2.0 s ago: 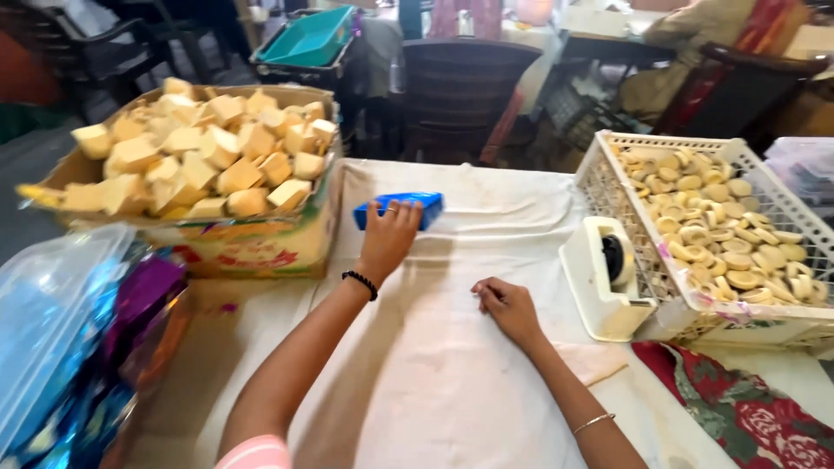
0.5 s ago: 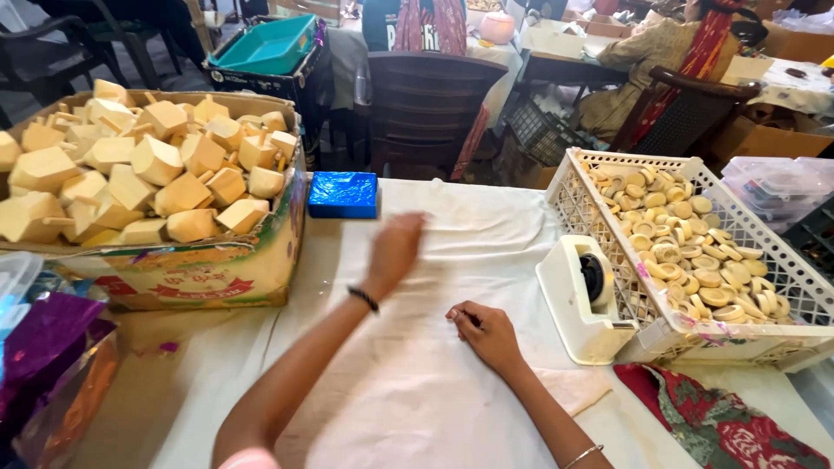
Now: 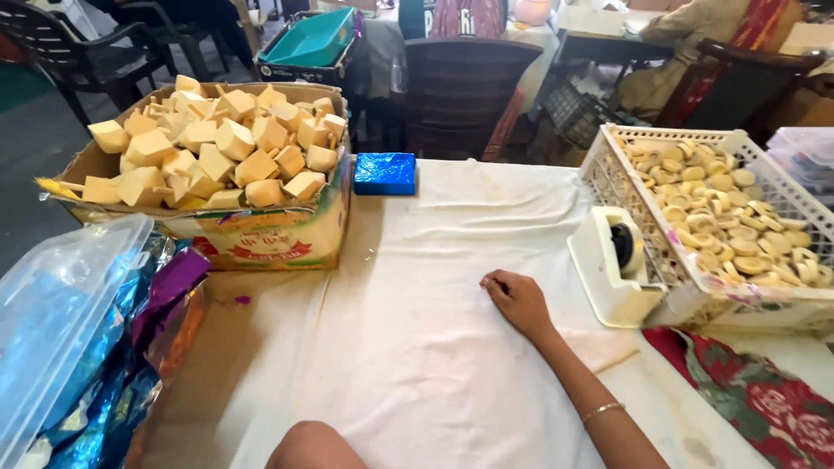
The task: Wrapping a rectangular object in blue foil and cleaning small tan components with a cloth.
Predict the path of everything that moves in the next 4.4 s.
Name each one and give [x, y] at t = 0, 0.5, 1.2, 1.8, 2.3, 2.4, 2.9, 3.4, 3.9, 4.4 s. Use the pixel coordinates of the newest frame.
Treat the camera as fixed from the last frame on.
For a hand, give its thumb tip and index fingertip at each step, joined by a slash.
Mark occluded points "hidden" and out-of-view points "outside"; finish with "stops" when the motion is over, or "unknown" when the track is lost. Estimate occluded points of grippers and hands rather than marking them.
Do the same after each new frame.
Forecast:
small pale pink cloth: [603, 352] [603, 352] [603, 352] [603, 352] [581, 349] [575, 348] [531, 345] stops
right hand: [491, 281]/[487, 283] [519, 292]/[518, 286] [501, 284]/[500, 280] [505, 305]/[503, 294] [558, 364]/[549, 344] [609, 379]/[601, 358] [546, 352]/[543, 341] stops

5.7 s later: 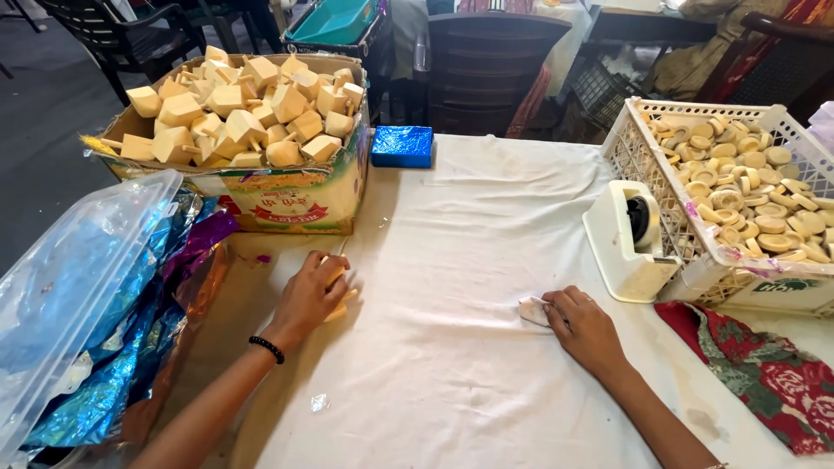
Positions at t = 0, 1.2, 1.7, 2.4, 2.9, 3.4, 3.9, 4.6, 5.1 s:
small pale pink cloth: [534, 311] [598, 362] stops
wooden spinning top: [336, 276] [334, 264] [332, 266] [334, 259] [333, 262] [324, 275] stops
wooden spinning top: [336, 309] hidden hidden hidden hidden [317, 309] stops
handful of wooden discs: hidden hidden hidden hidden [769, 178] [533, 270] [493, 281] [527, 284] [533, 291]
left hand: [342, 279]/[344, 266] [349, 300]/[350, 284] [350, 302]/[355, 283] [353, 295]/[356, 278] [353, 297]/[356, 282] [377, 308]/[387, 280] [450, 352]/[432, 289] [432, 340]/[437, 279] [412, 311]/[421, 282]
right hand: [548, 309]/[546, 302] [762, 213]/[772, 202] [733, 220]/[751, 190] [737, 213]/[766, 195] [759, 181]/[780, 163] [540, 286]/[537, 256] [479, 302]/[480, 279] [515, 289]/[481, 240] [520, 292]/[488, 258]

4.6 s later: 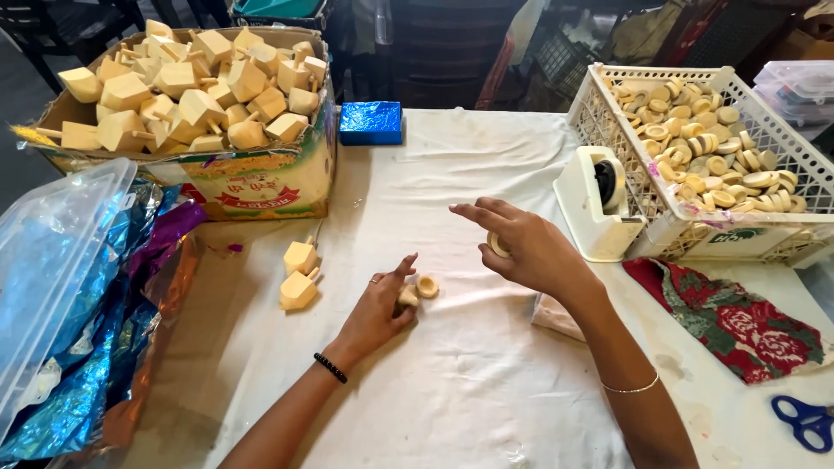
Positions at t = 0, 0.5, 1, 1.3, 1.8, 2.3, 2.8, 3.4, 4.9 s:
handful of wooden discs: [498, 244] [504, 249] [511, 249] [511, 248] [507, 252] [487, 262] [483, 276] [493, 284] [431, 284]
round wooden disc: hidden [472, 254] [413, 263] [413, 263] [413, 263] [413, 263] [415, 271] [390, 283] [378, 287]
left hand: [412, 308]/[413, 250] [391, 283]/[398, 254] [396, 325]/[402, 270] [370, 286]/[383, 272] [384, 290]/[392, 275] [410, 319]/[409, 269] [405, 282]/[415, 250] [377, 274]/[382, 261] [386, 311]/[386, 258]
right hand: [487, 250]/[452, 206] [492, 252]/[460, 223] [498, 253]/[471, 228] [497, 252]/[472, 228] [492, 255]/[469, 234] [468, 278]/[444, 241] [470, 287]/[453, 265] [489, 306]/[448, 259] [430, 294]/[430, 284]

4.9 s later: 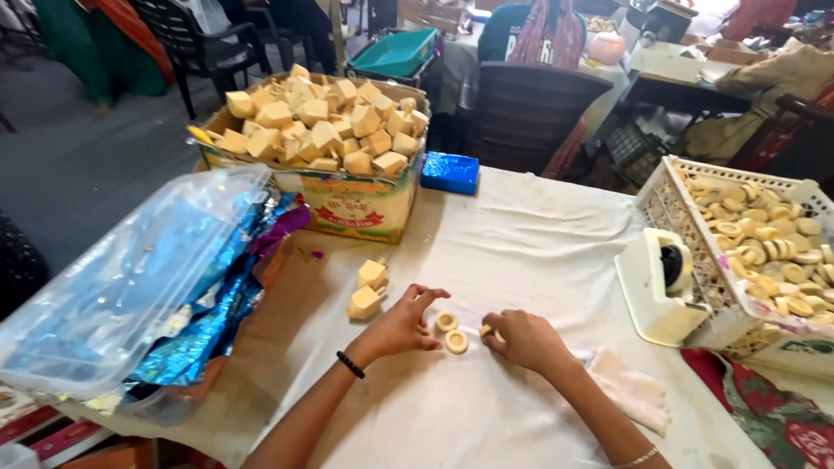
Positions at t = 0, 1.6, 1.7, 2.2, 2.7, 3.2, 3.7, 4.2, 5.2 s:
small pale pink cloth: [628, 388] [628, 388] [628, 388] [628, 388] [628, 388] [628, 388] [582, 378] [525, 364] [533, 376]
handful of wooden discs: [487, 331] hidden outside hidden hidden hidden hidden hidden hidden
round wooden disc: [456, 341] [445, 337] [441, 342] [466, 346] [467, 342] [469, 341] [475, 333] [500, 340] hidden
left hand: [440, 346]/[450, 296] [446, 353]/[450, 324] [442, 353]/[450, 321] [465, 359]/[468, 331] [461, 358]/[467, 332] [473, 356]/[469, 327] [475, 344]/[490, 316] [501, 344]/[507, 337] [510, 355]/[512, 336]

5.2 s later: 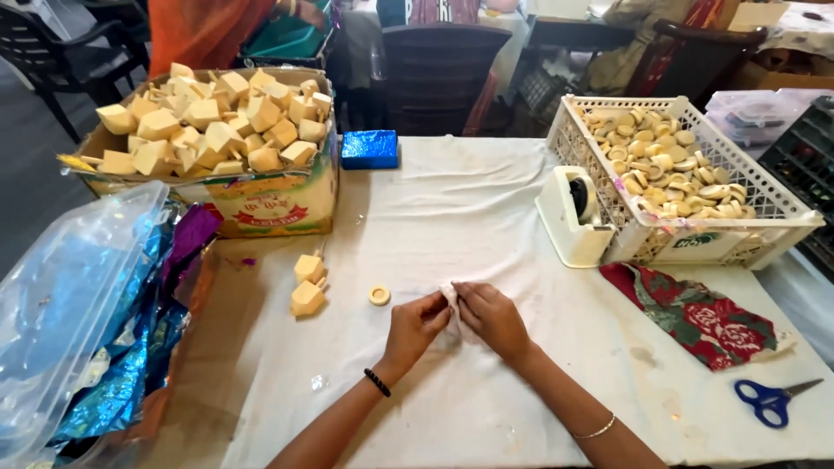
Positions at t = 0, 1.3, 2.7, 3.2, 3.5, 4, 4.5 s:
small pale pink cloth: [455, 317] [448, 335] [519, 283] [521, 288] [456, 331] [463, 317] [468, 324]
round wooden disc: hidden [450, 299] hidden [513, 281] stops
round wooden disc: [379, 294] [379, 294] hidden [415, 300] [450, 304] [454, 300] [457, 296]
left hand: [450, 307]/[449, 289] [449, 304]/[448, 298] [409, 288]/[394, 262] [408, 307]/[418, 287] [451, 309]/[448, 301] [447, 315]/[444, 311] [451, 307]/[448, 298]
right hand: [460, 302]/[457, 284] [462, 301]/[457, 282] [524, 262]/[519, 251] [526, 262]/[521, 250] [471, 299]/[463, 283] [463, 312]/[449, 296] [464, 296]/[457, 286]

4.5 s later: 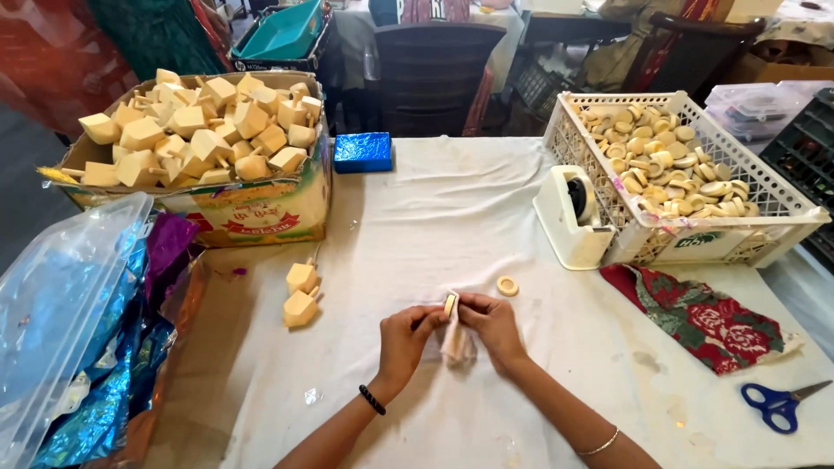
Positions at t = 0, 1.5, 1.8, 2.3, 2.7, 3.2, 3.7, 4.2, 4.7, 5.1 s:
small pale pink cloth: [456, 337] [541, 297] [545, 299] [552, 289] [473, 333] [449, 322] [447, 314] [438, 321] [449, 313] [445, 313]
wooden spinning top: [300, 309] [300, 309] [325, 309] [366, 310] [448, 325] [456, 317] [439, 332] [441, 332] [442, 333] [437, 327]
round wooden disc: [450, 305] hidden hidden [537, 279] stops
left hand: [443, 316]/[441, 308] [398, 300]/[387, 283] [342, 300]/[311, 266] [364, 324]/[353, 293] [449, 347]/[440, 295] [439, 346]/[424, 281] [450, 345]/[424, 281] [444, 349]/[424, 281] [448, 346]/[423, 281] [443, 339]/[419, 276]
right hand: [457, 305]/[450, 295] [538, 275]/[530, 260] [552, 281]/[544, 271] [556, 270]/[553, 260] [482, 310]/[472, 293] [452, 354]/[431, 335] [457, 323]/[456, 285] [454, 355]/[434, 327] [454, 358]/[451, 308] [451, 356]/[446, 306]

